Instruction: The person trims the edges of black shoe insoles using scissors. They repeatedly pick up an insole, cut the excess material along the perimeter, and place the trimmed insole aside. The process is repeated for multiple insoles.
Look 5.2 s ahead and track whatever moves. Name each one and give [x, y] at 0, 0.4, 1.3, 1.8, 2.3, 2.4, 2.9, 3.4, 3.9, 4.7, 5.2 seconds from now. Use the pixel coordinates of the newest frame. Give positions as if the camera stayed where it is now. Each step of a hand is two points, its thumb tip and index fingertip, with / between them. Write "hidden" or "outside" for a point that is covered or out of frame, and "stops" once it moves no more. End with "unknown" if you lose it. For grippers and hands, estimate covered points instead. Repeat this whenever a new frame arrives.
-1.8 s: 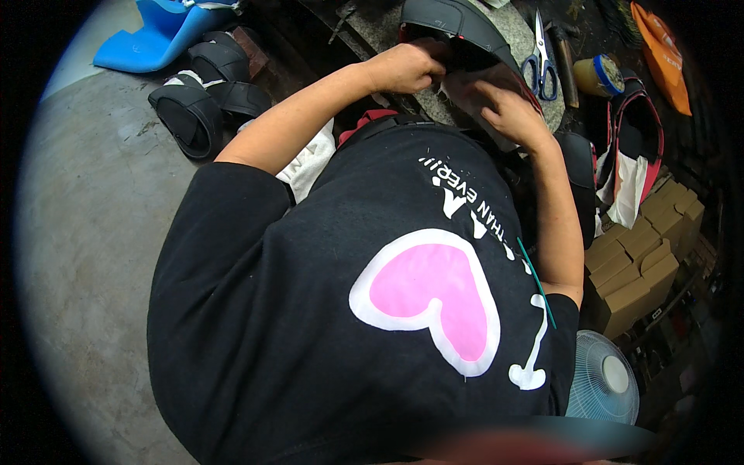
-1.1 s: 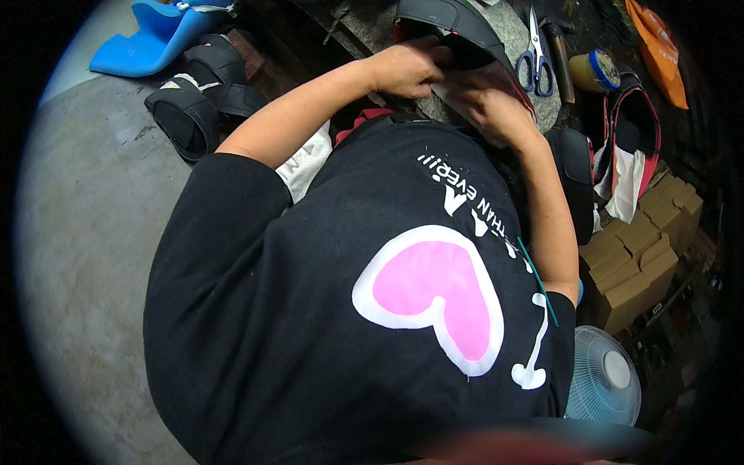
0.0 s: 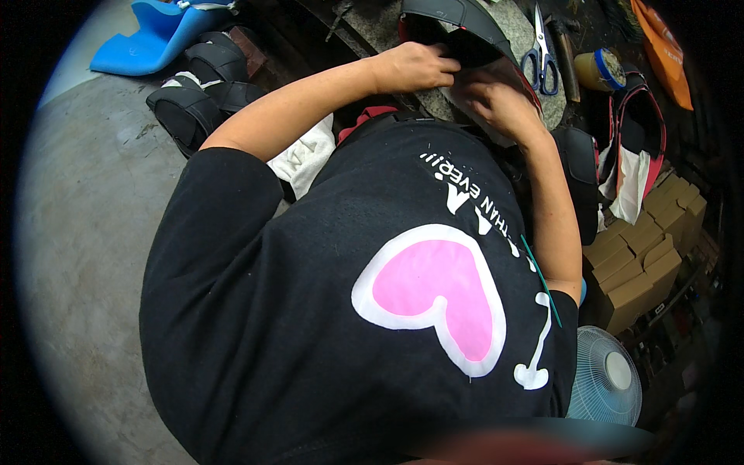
black shoe upper with red trim and white lining: [471, 56] [471, 55] [473, 56] [469, 50] [467, 51] [467, 52] [478, 54] [479, 56] [483, 50] [482, 54] [530, 35]
left hand: [434, 80]/[445, 78] [415, 78]/[427, 70] [421, 80]/[428, 70] [439, 60]/[445, 52] [440, 75]/[447, 68] [436, 86]/[447, 75] [426, 97]/[445, 85] [447, 86]/[461, 76] [494, 104]/[491, 59] [450, 81]/[480, 70] [478, 17]/outside
right hand: [475, 104]/[466, 88] [474, 105]/[463, 85] [474, 102]/[464, 84] [472, 104]/[463, 87] [461, 107]/[448, 101] [473, 97]/[460, 93] [481, 89]/[466, 72] [512, 63]/[528, 44] [509, 47]/[515, 49] [515, 41]/[512, 48] [568, 93]/[550, 62]

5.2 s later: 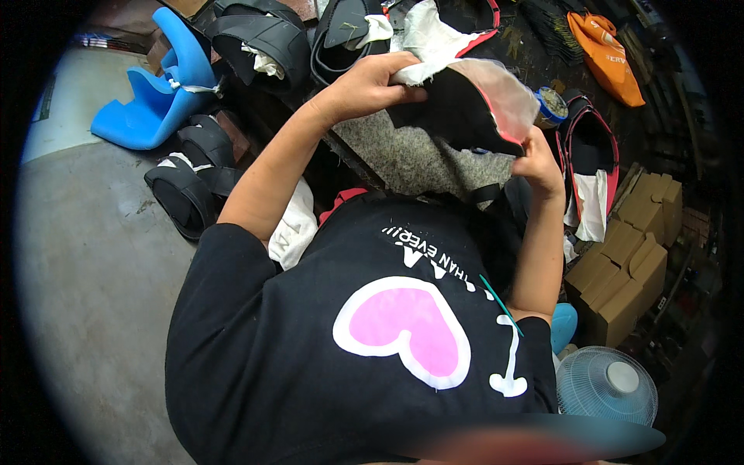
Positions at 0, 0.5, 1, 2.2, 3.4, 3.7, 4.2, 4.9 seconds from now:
black shoe upper with red trim and white lining: [465, 105] [435, 117] [402, 106] [377, 132] [367, 141] [374, 149] [386, 156] [387, 155]
blue-handled scissors: [484, 113] [484, 113] [484, 113] [486, 163] [483, 178] [491, 185] [508, 195] [504, 196]
left hand: [419, 100]/[428, 76] [418, 106]/[434, 85] [405, 77]/[425, 52] [361, 100]/[401, 79] [359, 115]/[397, 99] [376, 126]/[415, 113] [394, 137]/[434, 125] [407, 146]/[415, 132]
right hand: [504, 149]/[486, 124] [476, 120]/[474, 102] [482, 108]/[491, 103] [482, 210]/[468, 161] [469, 217]/[492, 195] [480, 222]/[499, 196] [505, 228]/[532, 204] [499, 213]/[516, 209]

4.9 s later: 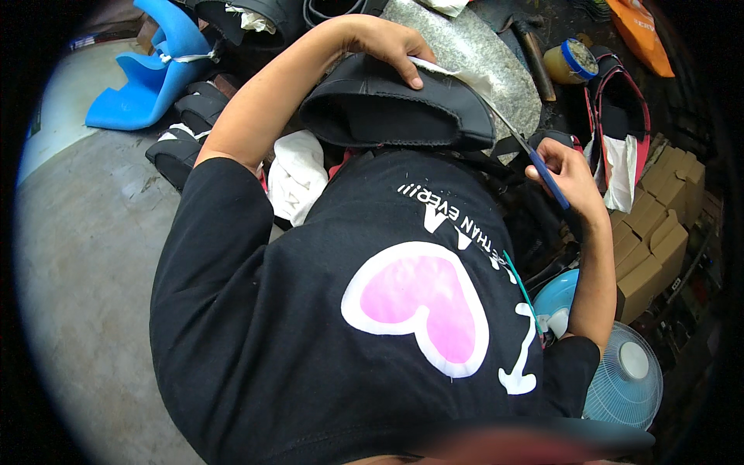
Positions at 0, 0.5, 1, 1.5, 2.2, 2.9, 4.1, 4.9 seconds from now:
black shoe upper with red trim and white lining: [398, 105] [407, 115] [408, 115] [411, 118] [415, 123] [402, 129] [410, 136] [413, 135]
blue-handled scissors: [529, 153] [535, 160] [533, 165] [531, 161] [527, 165] [523, 157] [510, 164] [515, 172]
left hand: [420, 94]/[429, 80] [424, 103]/[447, 92] [422, 100]/[449, 98] [436, 106]/[468, 82] [441, 113]/[482, 83] [405, 114]/[413, 97] [401, 109]/[446, 57] [402, 107]/[446, 57]
right hand: [523, 172]/[541, 168] [532, 184]/[542, 170] [531, 188]/[543, 179] [529, 185]/[542, 183] [523, 187]/[540, 180] [523, 183]/[534, 172] [513, 190]/[516, 182] [513, 203]/[523, 190]

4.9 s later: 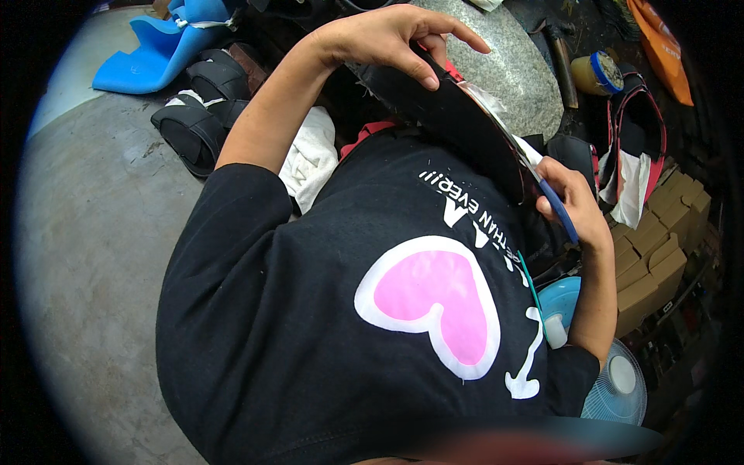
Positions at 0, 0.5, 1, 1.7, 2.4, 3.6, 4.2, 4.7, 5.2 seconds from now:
black shoe upper with red trim and white lining: [450, 119] [448, 119] [385, 137] [206, 137] [211, 151] stops
blue-handled scissors: [534, 172] [529, 162] [540, 70] [530, 89] [542, 72] [540, 51] stops
black shoe upper with red trim and white lining: [634, 146] [634, 146] [634, 146] [634, 146] [634, 146] [630, 142] [507, 66] [476, 68] [464, 67]
left hand: [433, 90]/[481, 48] [436, 93]/[486, 54] [411, 83]/[432, 69] [200, 168]/[198, 168] [212, 150]/[201, 170] [315, 51]/[283, 27] [468, 30]/outside [471, 40]/[494, 21] [472, 60]/[479, 48]
right hand: [530, 203]/[540, 191] [529, 191]/[541, 184] [544, 88]/[550, 97] [538, 87]/[546, 97] [536, 88]/[547, 97] [635, 141]/[636, 138] [496, 77]/[495, 52] [516, 77]/[526, 56] [508, 69]/[501, 38]

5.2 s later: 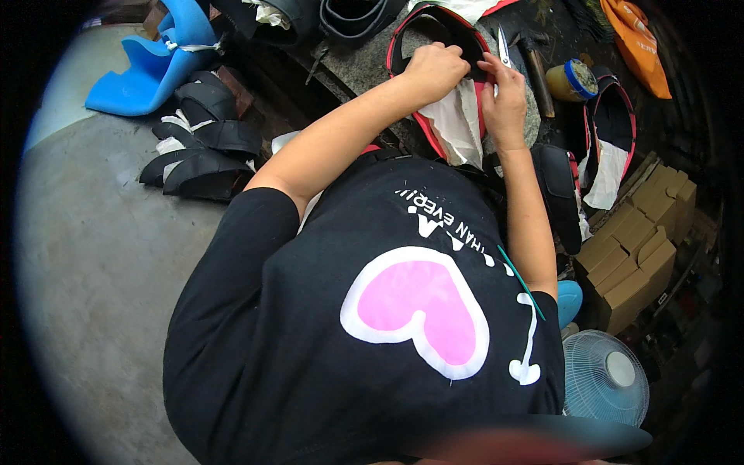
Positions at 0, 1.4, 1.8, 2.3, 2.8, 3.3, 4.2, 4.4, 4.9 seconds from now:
black shoe upper with red trim and white lining: [442, 86] [457, 83] [454, 89] stops
left hand: [450, 78]/[456, 67] [471, 138]/[469, 132] [464, 80]/[474, 68] [460, 81]/[474, 69] [467, 79]/[468, 69] [470, 68]/[468, 64] [480, 85]/[476, 70] stops
right hand: [484, 85]/[477, 55] [486, 90]/[487, 68] [469, 99]/[476, 89] [503, 90]/[507, 80] [481, 90]/[492, 90] [483, 85]/[498, 87] [491, 80]/[494, 82] stops

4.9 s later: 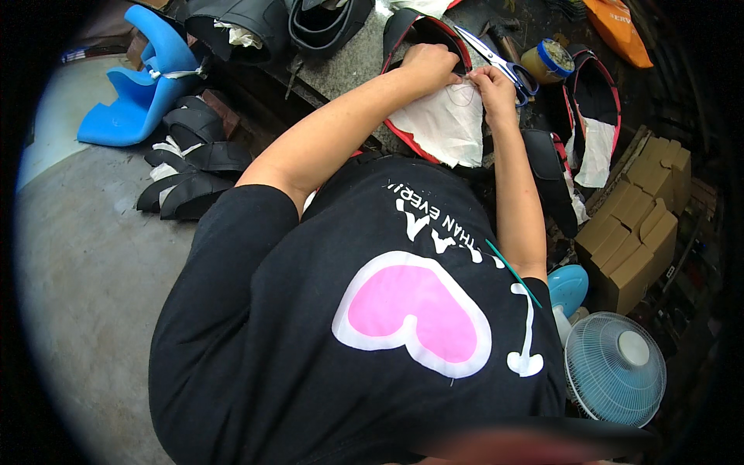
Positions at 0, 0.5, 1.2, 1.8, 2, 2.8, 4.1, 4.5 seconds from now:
left hand: [458, 81]/[450, 65] [455, 69]/[445, 64] [447, 95]/[451, 90] [454, 117]/[455, 99] [460, 137]/[465, 125] [478, 97]/[479, 66] [490, 74]/[491, 97] [429, 81]/[415, 105]
right hand: [468, 71]/[470, 74] [448, 78]/[478, 66] [473, 70]/[471, 74] [463, 74]/[471, 76] [467, 69]/[468, 74] [580, 99]/[546, 67] [547, 127]/[475, 80] [562, 122]/[474, 73]

